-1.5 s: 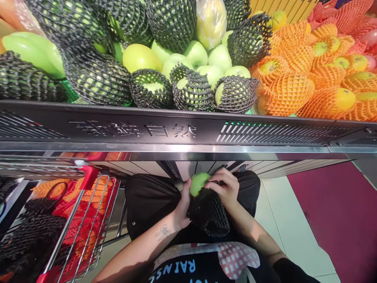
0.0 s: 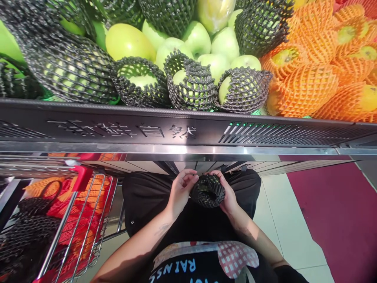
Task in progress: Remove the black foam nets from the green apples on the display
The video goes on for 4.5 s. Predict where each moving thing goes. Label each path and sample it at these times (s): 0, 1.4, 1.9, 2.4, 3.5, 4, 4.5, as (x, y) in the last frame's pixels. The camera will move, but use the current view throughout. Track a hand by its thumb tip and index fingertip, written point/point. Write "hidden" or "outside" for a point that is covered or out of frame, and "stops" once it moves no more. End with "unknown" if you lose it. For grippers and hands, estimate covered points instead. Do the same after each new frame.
green mango: (208, 190) (207, 194) (212, 189) (206, 190) (202, 190) (202, 195) (200, 185)
black foam net: (208, 192) (207, 196) (212, 189) (206, 188) (203, 191) (202, 195) (200, 185)
left hand: (199, 176)/(197, 174) (186, 184)/(205, 180) (195, 196)/(196, 174) (202, 207)/(200, 177) (186, 199)/(198, 183) (186, 201)/(197, 184) (191, 200)/(195, 180)
right hand: (220, 175)/(212, 176) (216, 173)/(213, 177) (218, 184)/(211, 178) (226, 194)/(217, 180) (219, 181)/(209, 179) (206, 175)/(204, 177) (196, 210)/(206, 168)

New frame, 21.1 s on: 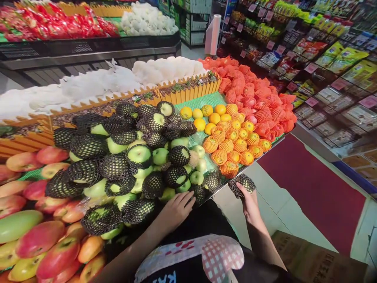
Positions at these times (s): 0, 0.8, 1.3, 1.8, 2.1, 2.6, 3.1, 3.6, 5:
green apple in black net: (242, 186) (209, 141) (200, 137) hidden hidden hidden hidden hidden hidden
green apple in black net: (212, 182) (213, 171) (199, 146) (195, 143) stops
left hand: (190, 205)/(196, 198) (208, 180)/(215, 163) (198, 153)/(200, 137) (195, 153)/(194, 136) (193, 153)/(191, 138) (199, 145)/(189, 138) (200, 147)/(194, 134) (197, 166)/(205, 154) (196, 145)/(200, 142)
right hand: (238, 183)/(243, 178) (206, 151)/(208, 134) (198, 146)/(191, 132) (198, 168)/(195, 143) (208, 173)/(196, 150) (204, 177)/(196, 155) (205, 177)/(198, 156) (210, 172)/(203, 167) (212, 172)/(203, 163)

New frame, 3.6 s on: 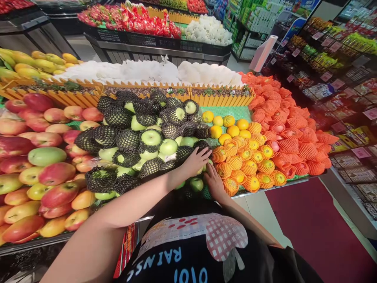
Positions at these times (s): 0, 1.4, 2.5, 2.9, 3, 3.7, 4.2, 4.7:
green apple in black net: (202, 148) (204, 147) (210, 143) (209, 143) (211, 140) (195, 117) (202, 131) (202, 131)
green apple in black net: (184, 155) hidden hidden (179, 142) (174, 115) (158, 98) stops
green apple in black net: (174, 173) (174, 173) (174, 173) (174, 173) (174, 173) (174, 173) (192, 156) (243, 171)
left hand: (197, 170)/(210, 162) (204, 149)/(209, 148) (174, 182)/(182, 156) (179, 154)/(182, 124) (179, 125)/(172, 99) (173, 111)/(169, 102) (170, 150)/(177, 144) (204, 172)/(211, 156)
right hand: (208, 181)/(203, 174) (210, 183)/(204, 170) (206, 150)/(216, 135) (205, 149)/(211, 135) (206, 143)/(212, 131) (190, 121)/(199, 110) (189, 166)/(194, 149) (244, 171)/(245, 165)

